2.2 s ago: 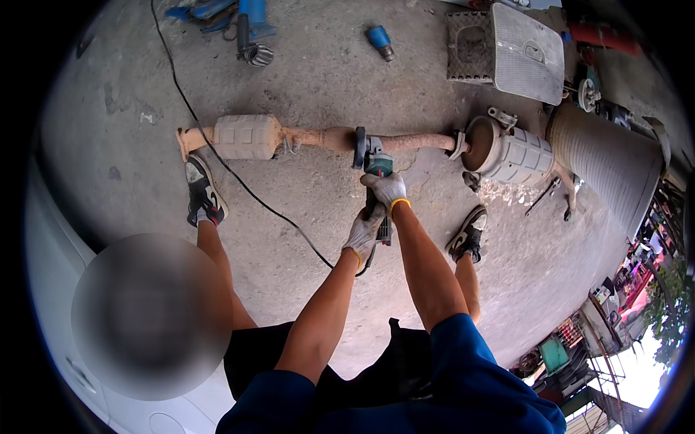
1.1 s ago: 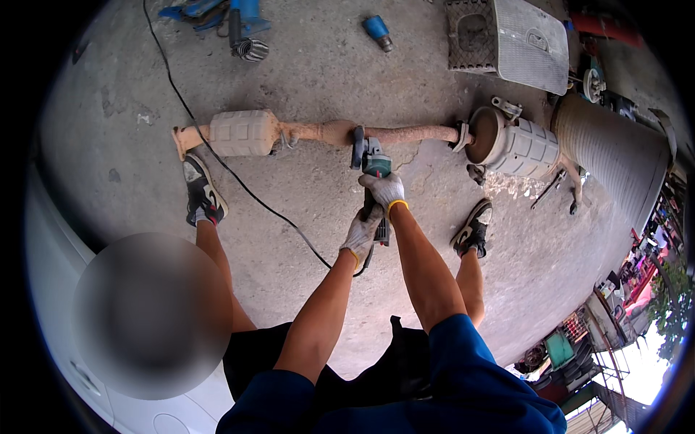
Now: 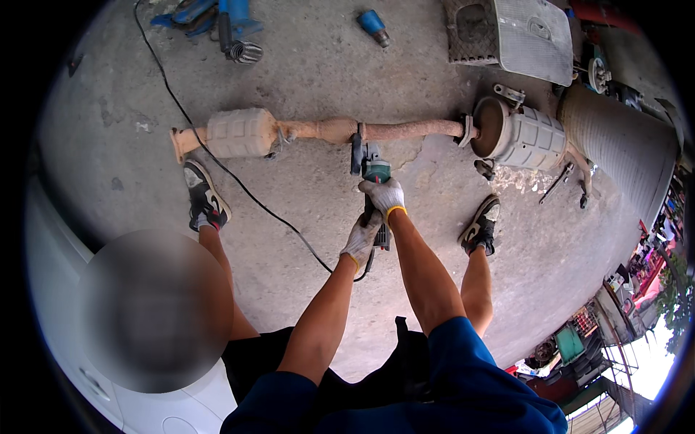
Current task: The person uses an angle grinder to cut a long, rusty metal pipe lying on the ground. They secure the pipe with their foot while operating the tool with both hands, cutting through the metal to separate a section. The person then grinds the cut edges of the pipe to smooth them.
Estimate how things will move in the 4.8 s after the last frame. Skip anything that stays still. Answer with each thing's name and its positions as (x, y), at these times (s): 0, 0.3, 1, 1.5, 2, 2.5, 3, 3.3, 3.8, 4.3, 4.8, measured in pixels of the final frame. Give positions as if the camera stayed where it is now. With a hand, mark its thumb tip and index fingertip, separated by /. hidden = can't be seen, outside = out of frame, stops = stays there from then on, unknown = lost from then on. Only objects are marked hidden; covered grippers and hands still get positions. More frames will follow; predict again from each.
green corded angle grinder: (376, 183) (375, 184) (384, 220) (397, 239) (399, 244) (403, 251) (409, 258) (416, 253) (420, 252) (420, 254) (407, 255)
rusty pipe section with catalytic converter: (253, 132) (253, 132) (253, 132) (251, 131) (254, 142) (240, 136) (237, 116) (232, 118) (229, 99) (235, 126) (228, 126)
rusty pipe section with muffler: (510, 133) (510, 133) (510, 133) (510, 133) (509, 129) (500, 133) (502, 124) (491, 140) (495, 136) (490, 150) (496, 139)
left hand: (381, 211)/(382, 213) (380, 213)/(383, 214) (319, 176)/(308, 157) (316, 144)/(321, 116) (312, 150)/(315, 128) (298, 153)/(306, 135) (298, 108)/(297, 88) (280, 108)/(280, 93) (277, 129)/(292, 107) (294, 139)/(302, 131) (289, 144)/(294, 120)
right hand: (361, 185)/(374, 188) (362, 188)/(374, 192) (372, 215)/(377, 215) (388, 236)/(392, 233) (391, 240)/(394, 239) (397, 247)/(398, 246) (403, 257)/(401, 255) (410, 249)/(409, 248) (416, 248)/(414, 243) (416, 252)/(413, 252) (398, 250)/(401, 247)

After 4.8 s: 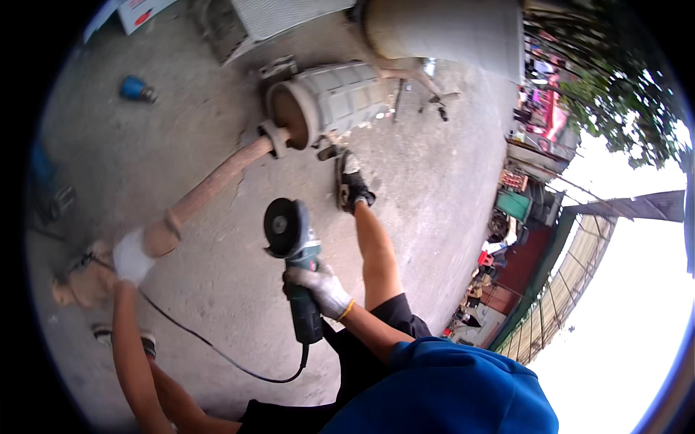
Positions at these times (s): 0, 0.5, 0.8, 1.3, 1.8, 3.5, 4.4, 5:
green corded angle grinder: (301, 270) (318, 261) (321, 259) (312, 260) (294, 255) (223, 293) (208, 276) (208, 282)
rusty pipe section with catalytic converter: (103, 271) (93, 273) (115, 251) (129, 278) (122, 277) (113, 268) stops
rusty pipe section with muffler: (315, 105) (326, 114) stops
left hand: (153, 246)/(142, 222) (125, 221)/(110, 197) (147, 225)/(128, 203) (159, 257)/(145, 232) (152, 305)/(149, 303) (125, 278)/(107, 243) stops
right hand: (289, 272)/(292, 266) (309, 263)/(307, 259) (318, 259)/(313, 258) (309, 260)/(303, 259) (288, 254)/(285, 256) (211, 298)/(216, 285) (196, 280)/(202, 270) (197, 286)/(202, 274)

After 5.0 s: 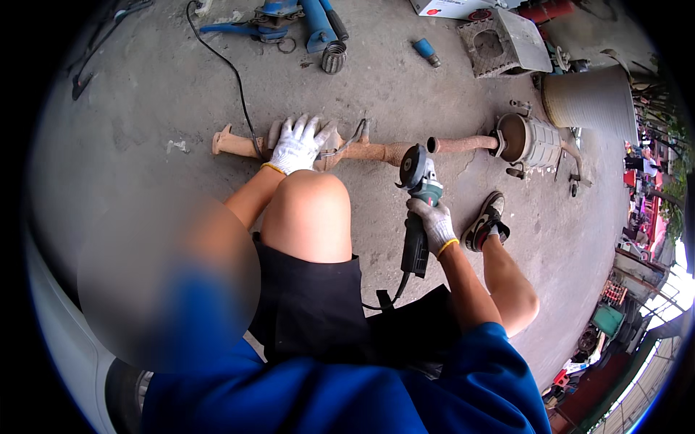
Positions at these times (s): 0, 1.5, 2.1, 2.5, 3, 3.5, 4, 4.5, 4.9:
green corded angle grinder: (420, 206) (440, 219) (420, 193) (418, 193) (419, 193) (416, 190) (417, 188) (414, 189) (412, 200)
left hand: (317, 168)/(328, 120) (377, 214)/(364, 208) (430, 210)/(422, 217) (432, 243)/(390, 213) (433, 234)/(399, 217) (436, 228)/(401, 215) (435, 225)/(400, 213) (433, 228)/(397, 214) (429, 239)/(394, 223)
right hand: (411, 202)/(414, 201) (432, 209)/(429, 212) (406, 188)/(409, 194) (402, 192)/(405, 197) (403, 195)/(406, 199) (402, 192)/(406, 198) (402, 189)/(406, 197) (401, 190)/(405, 198) (398, 202)/(401, 209)

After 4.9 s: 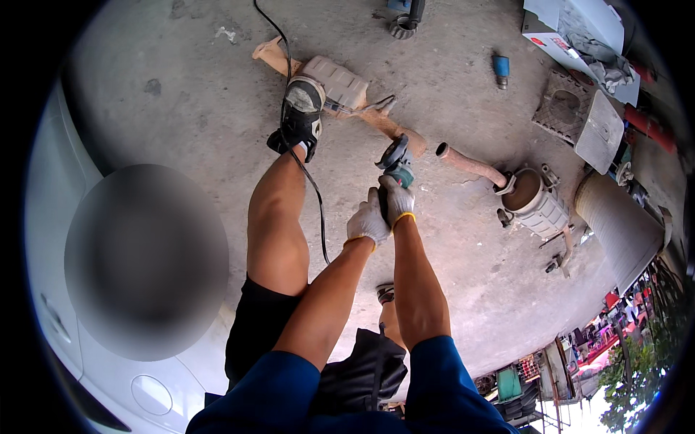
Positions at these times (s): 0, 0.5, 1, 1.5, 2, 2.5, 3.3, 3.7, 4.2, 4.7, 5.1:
green corded angle grinder: (396, 181) (398, 180) (401, 176) (399, 175) (395, 175) (390, 177) (377, 176) (371, 174) stops
left hand: (388, 219)/(372, 189) (388, 215)/(373, 187) (393, 214)/(376, 183) (391, 214)/(374, 183) (380, 214)/(372, 185) (367, 214)/(365, 191) (354, 214)/(361, 199) (347, 186)/(357, 180) (355, 197)/(358, 178) stops
right hand: (383, 176)/(384, 181) (385, 173)/(387, 177) (388, 171)/(390, 175) (385, 171)/(388, 175) (382, 171)/(385, 178) (379, 173)/(382, 180) (371, 174)/(373, 181) (366, 172)/(369, 183) (363, 169)/(368, 181) stops

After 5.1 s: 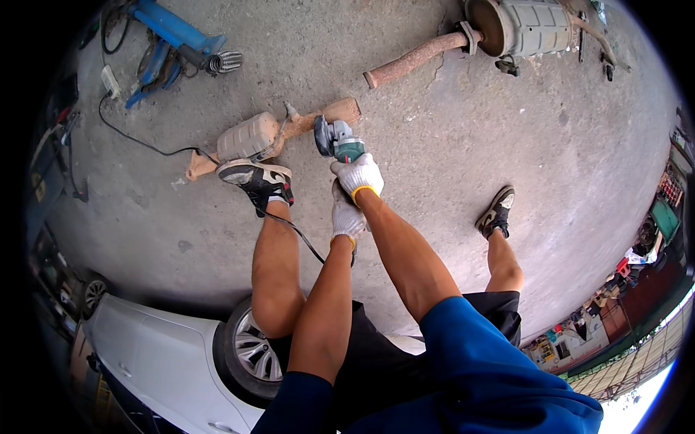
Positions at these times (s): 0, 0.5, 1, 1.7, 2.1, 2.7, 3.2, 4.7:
green corded angle grinder: (347, 161) (347, 163) (347, 164) (346, 165) (346, 166) (349, 166) (397, 191) (419, 173)
rusty pipe section with catalytic converter: (260, 135) (260, 135) (260, 135) (260, 135) (260, 135) (260, 135) (260, 135) (247, 128)
left hand: (358, 190)/(343, 172) (360, 191)/(344, 174) (355, 190)/(344, 175) (361, 194)/(341, 177) (359, 194)/(343, 176) (365, 195)/(343, 177) (398, 235)/(377, 195) (271, 131)/(268, 105)
right hand: (334, 167)/(361, 164) (335, 167)/(361, 166) (335, 169)/(361, 167) (335, 170)/(359, 168) (336, 171)/(360, 169) (338, 171)/(361, 168) (383, 183)/(389, 184) (410, 164)/(411, 162)

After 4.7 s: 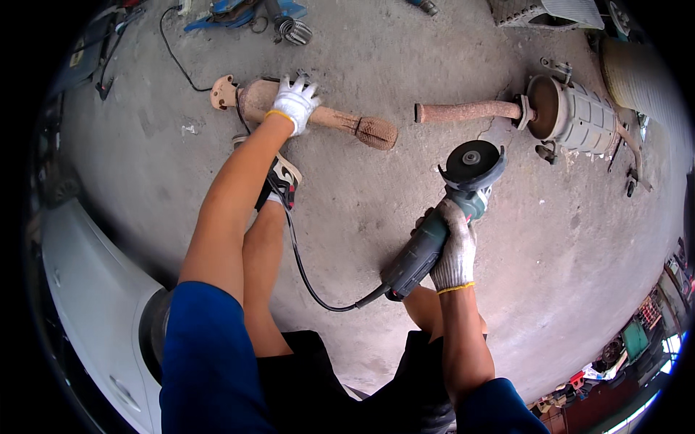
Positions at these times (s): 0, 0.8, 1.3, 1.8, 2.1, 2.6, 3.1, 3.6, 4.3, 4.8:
green corded angle grinder: (448, 218) (444, 222) (440, 218) (436, 220) (432, 217) (427, 227) (377, 210) (397, 217) (375, 165) (354, 164)
rusty pipe section with catalytic converter: (287, 106) (303, 105) (308, 95) (309, 101) (308, 96) (317, 97) (317, 97) (317, 97) (324, 103) (311, 102)
left hand: (306, 124)/(316, 98) (319, 130)/(330, 98) (323, 115)/(326, 98) (323, 121)/(335, 97) (329, 121)/(335, 93) (223, 171)/(217, 157) (199, 125)/(213, 140) (220, 135)/(222, 134) (255, 113)/(247, 106) (248, 133)/(249, 137)
right hand: (446, 204)/(443, 205) (442, 207)/(435, 210) (436, 207)/(433, 209) (436, 204)/(431, 207) (430, 200)/(429, 204) (424, 209)/(418, 211) (389, 181)/(376, 190) (404, 193)/(390, 198) (383, 148)/(373, 152) (359, 147)/(351, 151)

